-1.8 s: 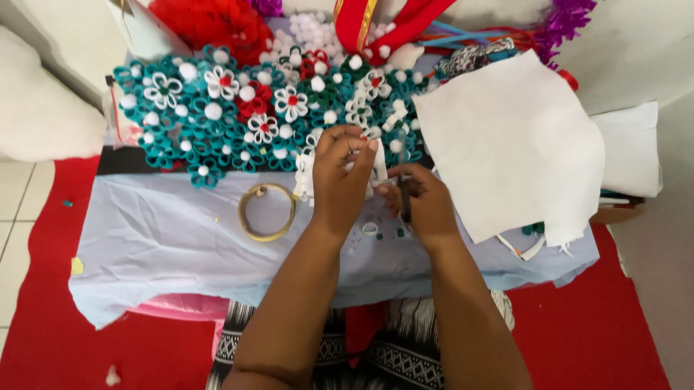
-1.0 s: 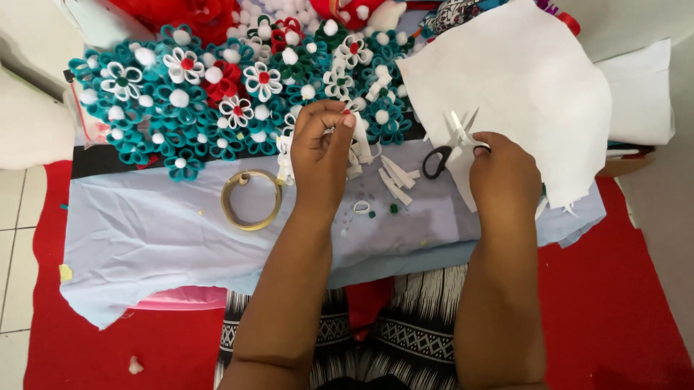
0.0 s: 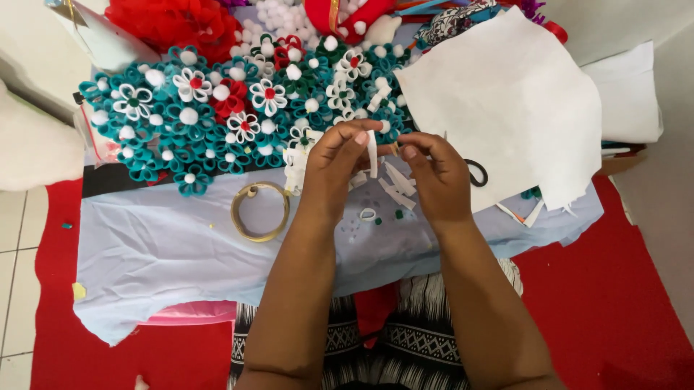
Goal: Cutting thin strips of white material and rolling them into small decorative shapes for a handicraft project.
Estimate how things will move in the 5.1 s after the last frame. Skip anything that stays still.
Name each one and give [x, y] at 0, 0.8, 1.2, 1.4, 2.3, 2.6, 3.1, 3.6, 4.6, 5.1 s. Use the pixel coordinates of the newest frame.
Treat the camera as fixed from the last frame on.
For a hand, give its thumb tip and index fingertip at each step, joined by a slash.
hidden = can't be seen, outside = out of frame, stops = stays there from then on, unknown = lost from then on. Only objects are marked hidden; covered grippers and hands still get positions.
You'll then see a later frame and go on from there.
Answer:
black-handled scissors: [460, 164] [440, 166] [450, 133] [427, 133] [431, 138] [439, 134] [435, 134] [432, 137] [437, 138] [425, 143]
thin white felt strip: [373, 153] [358, 146] [340, 141] [350, 153] [385, 174] [387, 174] [390, 177] [390, 178] [390, 175] [395, 180]
small yellowish tape piece: [396, 148] [375, 142] [369, 120] [381, 131] [403, 146] [406, 146] hidden hidden hidden hidden
left hand: [360, 131]/[369, 143] [346, 129]/[354, 136] [328, 123]/[336, 133] [338, 132]/[346, 141] [378, 155]/[384, 165] [381, 156]/[386, 164] [386, 160]/[391, 167] [388, 160]/[392, 167] [388, 155]/[391, 165] [394, 161]/[395, 171]
right hand: [411, 147]/[399, 141] [427, 186]/[454, 161] [443, 149]/[450, 118] [406, 155]/[434, 109] [409, 151]/[436, 132] [417, 146]/[447, 128] [412, 145]/[440, 130] [414, 145]/[439, 133] [415, 148]/[445, 132] [420, 146]/[426, 148]

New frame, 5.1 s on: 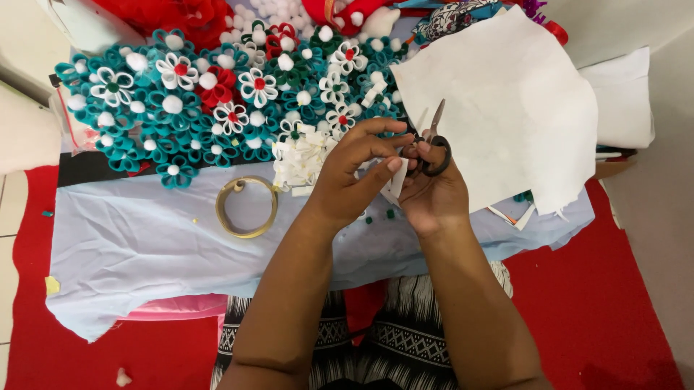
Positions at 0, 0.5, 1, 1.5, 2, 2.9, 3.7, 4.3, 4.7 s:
black-handled scissors: [432, 138] [432, 138] [432, 135] [436, 132] [370, 167] stops
thin white felt strip: [399, 177] [400, 177] [399, 176] [358, 148] [347, 142] [348, 139] stops
small yellowish tape piece: hidden hidden hidden [392, 122] [369, 104] stops
left hand: [399, 156]/[400, 167] [400, 155]/[402, 168] [400, 154]/[402, 167] [344, 126]/[353, 137] [326, 122]/[336, 134] [327, 121]/[338, 132] stops
right hand: [425, 140]/[431, 143] [423, 141]/[427, 144] [420, 138]/[435, 132] [418, 137]/[441, 122] [362, 179]/[372, 154] stops

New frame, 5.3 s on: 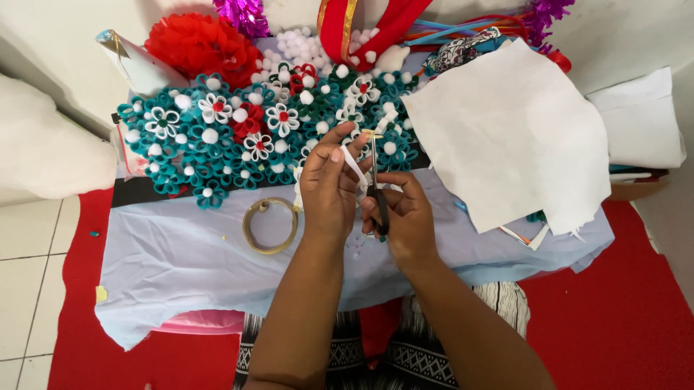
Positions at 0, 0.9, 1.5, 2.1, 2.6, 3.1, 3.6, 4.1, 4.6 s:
black-handled scissors: [375, 190] [359, 199] [359, 199] [359, 191] [358, 201] [382, 187] [375, 190] [370, 195] [356, 210]
thin white felt strip: [354, 165] [330, 159] [324, 156] [312, 155] [306, 155] [316, 155] [318, 159] [312, 160] [299, 163]
small yellowish tape piece: [372, 133] [341, 129] [334, 132] [323, 141] [320, 136] [334, 133] [334, 144] [328, 134] [319, 132]
left hand: [335, 150]/[345, 158] [310, 146]/[318, 154] [305, 145]/[313, 152] [295, 146]/[304, 152] [289, 145]/[300, 150] [298, 146]/[306, 152] [299, 147]/[310, 153] [295, 147]/[302, 154] [280, 150]/[294, 157]
right hand: [364, 200]/[376, 180] [349, 217]/[361, 189] [347, 214]/[359, 190] [378, 184]/[356, 181] [370, 202]/[359, 188] [401, 179]/[371, 181] [400, 177]/[361, 187] [378, 204]/[373, 182] [357, 236]/[358, 205]

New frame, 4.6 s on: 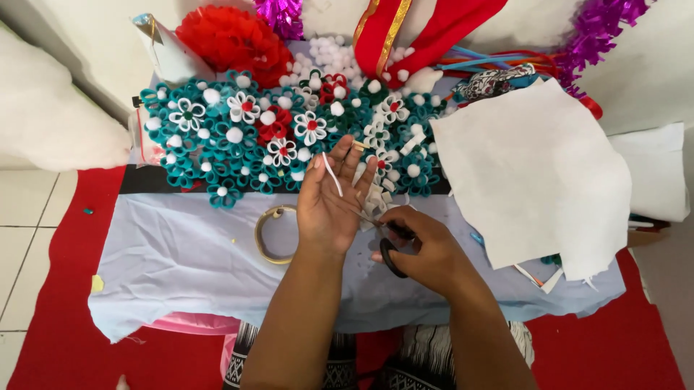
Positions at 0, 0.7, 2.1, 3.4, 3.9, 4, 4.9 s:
black-handled scissors: [380, 227] [383, 244] [386, 256] [389, 237] [390, 245] [391, 246] [441, 223]
thin white felt strip: [333, 174] [309, 176] [322, 170] [344, 173] [339, 173] [334, 173] [363, 179]
small yellowish tape piece: [359, 145] [352, 145] [351, 160] [357, 189] [352, 189] [349, 188] [394, 184]
left hand: [315, 158]/[329, 167] [300, 159]/[312, 166] [311, 153]/[322, 160] [335, 154]/[345, 161] [330, 154]/[339, 160] [326, 155]/[334, 161] [354, 161]/[358, 169]
right hand: [377, 254]/[381, 223] [381, 260]/[375, 235] [383, 275]/[379, 248] [385, 259]/[388, 229] [386, 268]/[384, 236] [384, 271]/[384, 236] [433, 242]/[436, 207]

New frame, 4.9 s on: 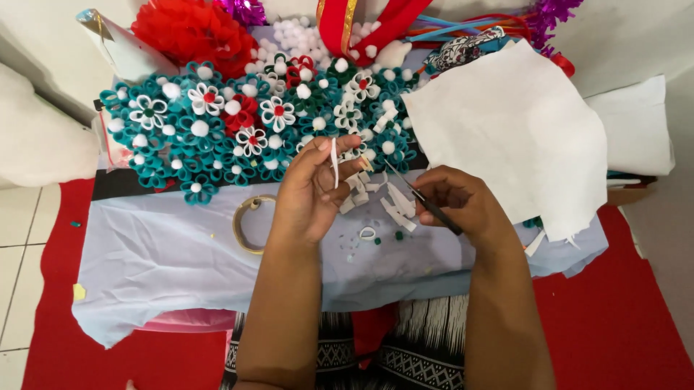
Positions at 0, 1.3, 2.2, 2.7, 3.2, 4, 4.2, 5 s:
black-handled scissors: [421, 199] [451, 164] [444, 164] [445, 170] [393, 200] [392, 194] stops
thin white felt strip: [335, 161] [391, 198] [395, 203] [379, 183] [344, 174] stops
small yellowish tape piece: [367, 164] hidden hidden [398, 160] [375, 149] stops
left hand: [323, 144]/[328, 152] [390, 177]/[391, 186] [400, 183]/[401, 191] [369, 166]/[374, 176] [334, 152]/[343, 162] stops
right hand: [414, 219]/[415, 184] [414, 187]/[452, 153] [412, 180]/[446, 151] [418, 182]/[442, 153] [381, 221]/[392, 183] [382, 214]/[392, 180] stops

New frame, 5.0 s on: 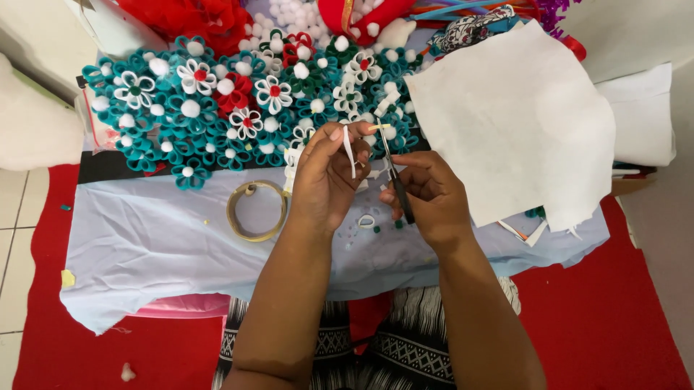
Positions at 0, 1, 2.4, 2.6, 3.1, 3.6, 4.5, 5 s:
black-handled scissors: [396, 175] [400, 172] [400, 160] [400, 160] [398, 165] [400, 160] [399, 167] [396, 168]
thin white felt strip: [349, 151] [361, 152] [358, 147] [357, 145] [364, 148] [373, 150] [358, 144] [356, 143]
small yellowish tape piece: [381, 127] [396, 130] [389, 127] stops
left hand: [336, 130]/[344, 139] [351, 131]/[358, 141] [347, 128]/[353, 135] [345, 126]/[352, 135] [352, 129]/[358, 138] [360, 130]/[367, 142] [346, 124]/[350, 133] [348, 124]/[356, 133]
right hand: [383, 196]/[395, 160] [386, 188]/[402, 155] [384, 177]/[403, 148] [384, 177]/[404, 148] [384, 179]/[402, 149] [397, 171]/[405, 144] [382, 183]/[401, 149] [383, 182]/[400, 150]

